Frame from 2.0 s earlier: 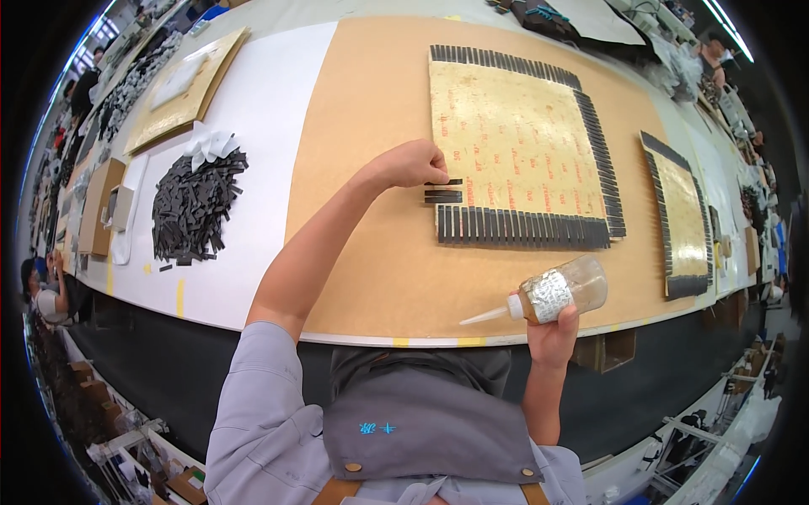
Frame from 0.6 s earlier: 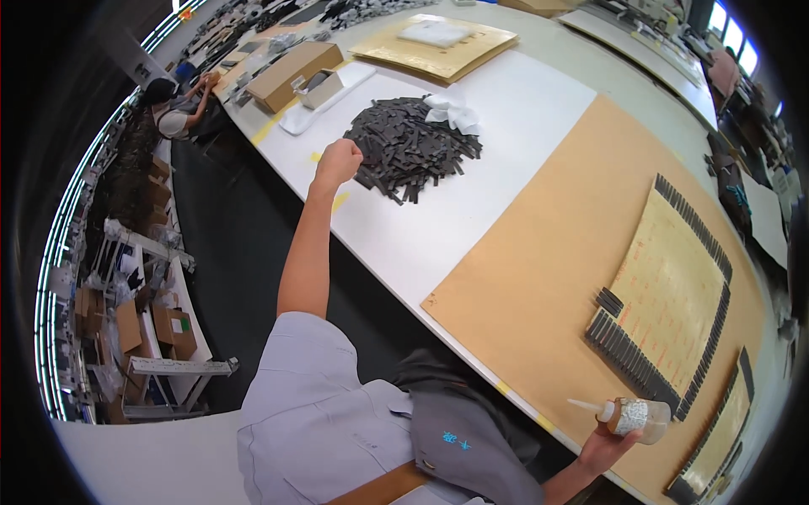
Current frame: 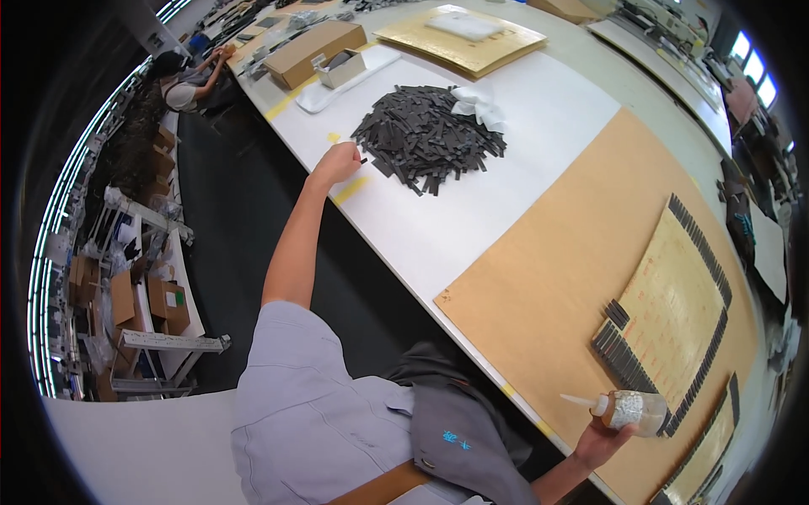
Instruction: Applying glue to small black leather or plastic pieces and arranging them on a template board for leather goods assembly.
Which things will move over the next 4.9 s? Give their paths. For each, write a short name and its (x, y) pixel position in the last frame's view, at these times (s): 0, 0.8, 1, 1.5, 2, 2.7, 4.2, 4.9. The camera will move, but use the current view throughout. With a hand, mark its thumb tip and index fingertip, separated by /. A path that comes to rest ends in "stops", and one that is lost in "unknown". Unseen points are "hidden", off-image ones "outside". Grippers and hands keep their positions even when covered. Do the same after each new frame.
small black strip: (362, 162) (536, 300) (549, 325) (551, 378) stops
left hand: (358, 164)/(358, 160) (527, 293)/(527, 288) (538, 324)/(537, 322) (547, 375)/(541, 378) (544, 379)/(536, 382) (542, 380)/(535, 383) (544, 372)/(546, 373) (545, 376)/(540, 378)

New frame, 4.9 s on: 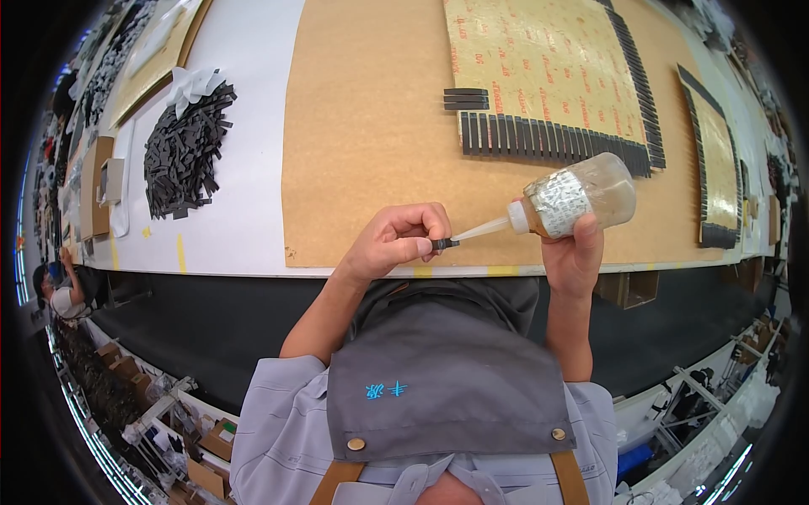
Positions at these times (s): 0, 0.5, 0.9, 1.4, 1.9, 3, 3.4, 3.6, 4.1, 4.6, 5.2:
clear glue bottle with nozzle: (574, 197) (572, 198) (575, 203) (576, 206) (590, 207) (612, 217) (594, 198) (600, 198) (602, 197) (608, 199) (602, 197)
small black strip: (444, 244) (443, 243) (442, 242) (440, 246) (448, 121) (464, 84) stops
small black strip: hidden hidden hidden hidden hidden hidden hidden hidden (267, 115) (267, 123) (394, 169)
left hand: (429, 246)/(433, 248) (429, 246)/(433, 248) (427, 244)/(429, 247) (426, 250)/(427, 253) (434, 125)/(429, 128) (439, 79)/(434, 78) (219, 126)/(217, 130) (245, 126)/(246, 126) (256, 119)/(256, 115) (262, 135)/(262, 133) (373, 176)/(369, 164)
right hand: (596, 223)/(569, 174) (594, 223)/(566, 176) (591, 228)/(568, 180) (596, 231)/(569, 182) (613, 230)/(583, 183) (631, 241)/(606, 195) (616, 222)/(590, 176) (619, 222)/(594, 177) (623, 220)/(597, 176) (630, 226)/(602, 177) (631, 221)/(601, 173)

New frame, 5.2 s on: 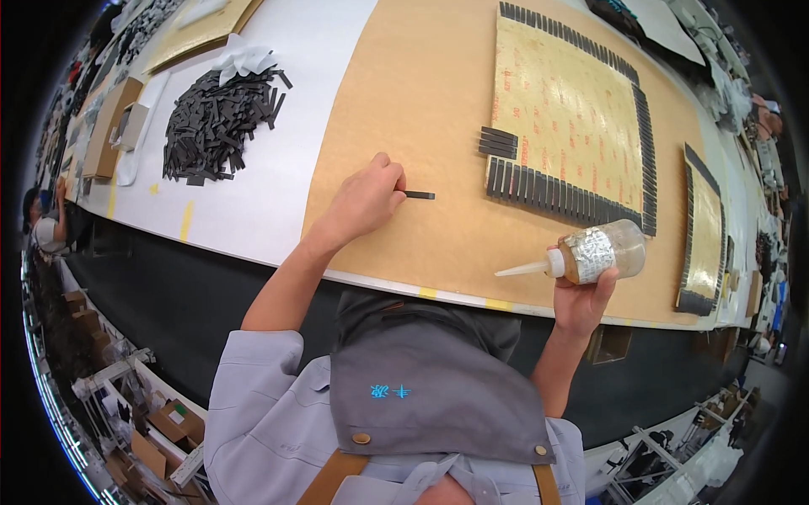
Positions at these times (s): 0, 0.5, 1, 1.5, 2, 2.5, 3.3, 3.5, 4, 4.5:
clear glue bottle with nozzle: (598, 252) (594, 248) (586, 251) (583, 250) (580, 250) (585, 252) (590, 253) (587, 251) (579, 251) (576, 251)
small black strip: (418, 194) (453, 242) (471, 272) (469, 271) (469, 272) (470, 271) (460, 252) (465, 259) (461, 267) (461, 268)
left hand: (397, 196)/(396, 184) (441, 247)/(441, 248) (459, 272)/(457, 276) (460, 272)/(459, 276) (459, 272)/(458, 276) (458, 270)/(456, 276) (451, 254)/(454, 254) (447, 260)/(451, 261) (448, 271)/(449, 268) (449, 271)/(449, 269)
right hand: (620, 276)/(601, 233) (613, 268)/(595, 229) (602, 272)/(588, 231) unknown

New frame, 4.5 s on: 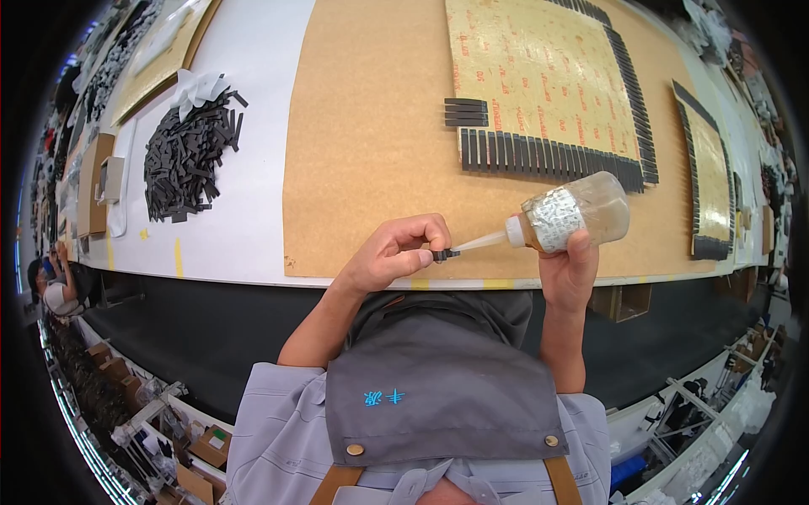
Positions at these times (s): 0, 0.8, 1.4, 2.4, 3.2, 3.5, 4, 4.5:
clear glue bottle with nozzle: (570, 215) (574, 217) (594, 231) (595, 219) (594, 215) (598, 211) (587, 214) (577, 215)
small black strip: (444, 255) (444, 253) (455, 92) (465, 95) stops
small black strip: hidden hidden hidden hidden (363, 155) (415, 199) (460, 252) (460, 256)
left hand: (430, 261)/(432, 258) (426, 263)/(430, 259) (455, 90)/(447, 92) (275, 102)/(271, 104) (346, 154)/(341, 152) (402, 205)/(404, 202) (447, 255)/(446, 258) (449, 257)/(450, 260)
right hand: (588, 237)/(566, 192) (592, 240)/(569, 195) (612, 257)/(586, 210) (612, 240)/(591, 198) (615, 241)/(594, 194) (619, 236)/(597, 190) (605, 233)/(584, 191) (594, 233)/(574, 193)

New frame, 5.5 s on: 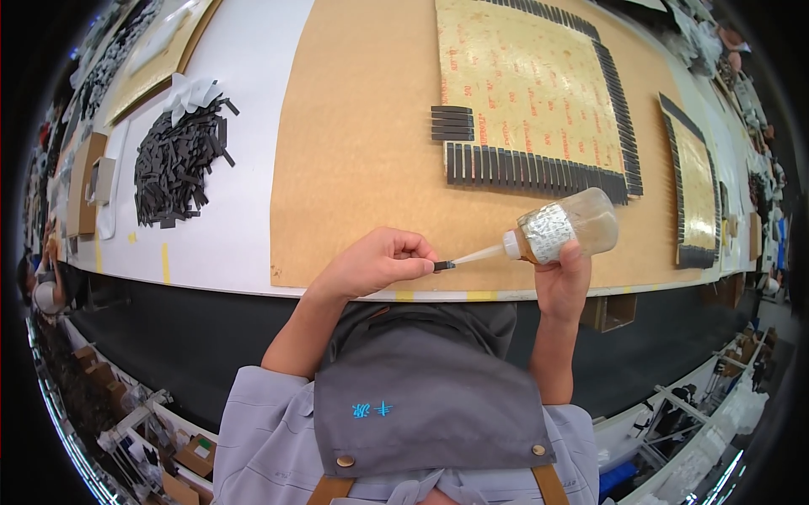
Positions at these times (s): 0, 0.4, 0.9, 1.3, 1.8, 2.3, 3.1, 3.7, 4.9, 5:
clear glue bottle with nozzle: (564, 229) (556, 232) (564, 227) (554, 228) (552, 229) (558, 232) (571, 237) (577, 242) (572, 223) (580, 229)
small black strip: (442, 265) (441, 260) (431, 258) (429, 265) (429, 267) (429, 269) (443, 125) (452, 103) stops
small black strip: (231, 106) (231, 106) (231, 106) (231, 106) (231, 106) (231, 106) (231, 106) (231, 106) (257, 98) (284, 106)
left hand: (430, 267)/(432, 271) (427, 264)/(429, 267) (417, 262)/(421, 264) (415, 270)/(416, 270) (415, 272)/(415, 271) (415, 272)/(418, 273) (430, 127)/(423, 131) (452, 99)/(444, 101) (251, 105)/(249, 105) (288, 108)/(292, 107)
right hand: (578, 247)/(560, 208) (569, 249)/(553, 213) (586, 245)/(560, 206) (574, 249)/(551, 206) (571, 251)/(549, 208) (579, 253)/(555, 210) (587, 258)/(565, 216) (593, 263)/(573, 221) (591, 245)/(572, 204) (599, 249)/(578, 209)

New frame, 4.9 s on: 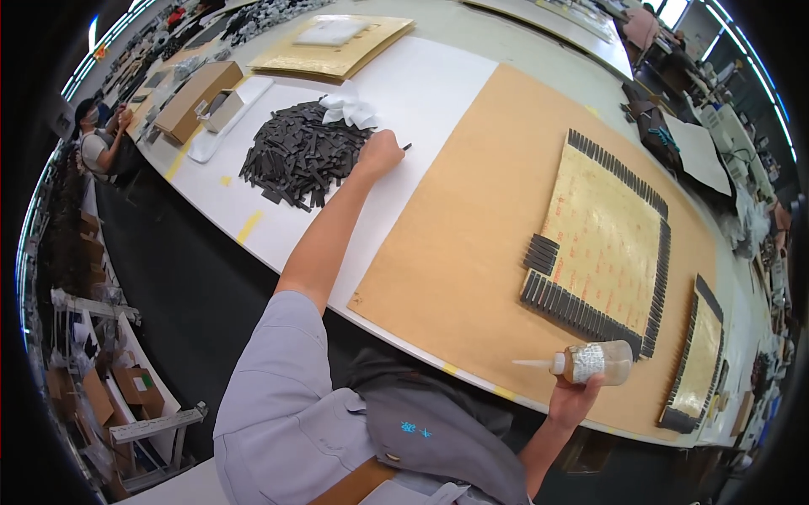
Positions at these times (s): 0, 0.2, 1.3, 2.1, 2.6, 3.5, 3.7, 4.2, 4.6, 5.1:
clear glue bottle with nozzle: (594, 362) (598, 368) (580, 356) stops
small black strip: (404, 149) (435, 175) (499, 356) (498, 356) (497, 356) (500, 344) stops
left hand: (396, 151)/(393, 149) (434, 178)/(435, 178) (485, 356)/(482, 361) (483, 356)/(481, 361) (483, 357)/(481, 361) (476, 345)/(479, 345) stops
right hand: (603, 381)/(599, 349) (607, 386)/(602, 354) (584, 368)/(583, 343) (580, 366)/(581, 343) (585, 368)/(585, 345) (592, 373)/(585, 344) (590, 374)/(582, 344) stops

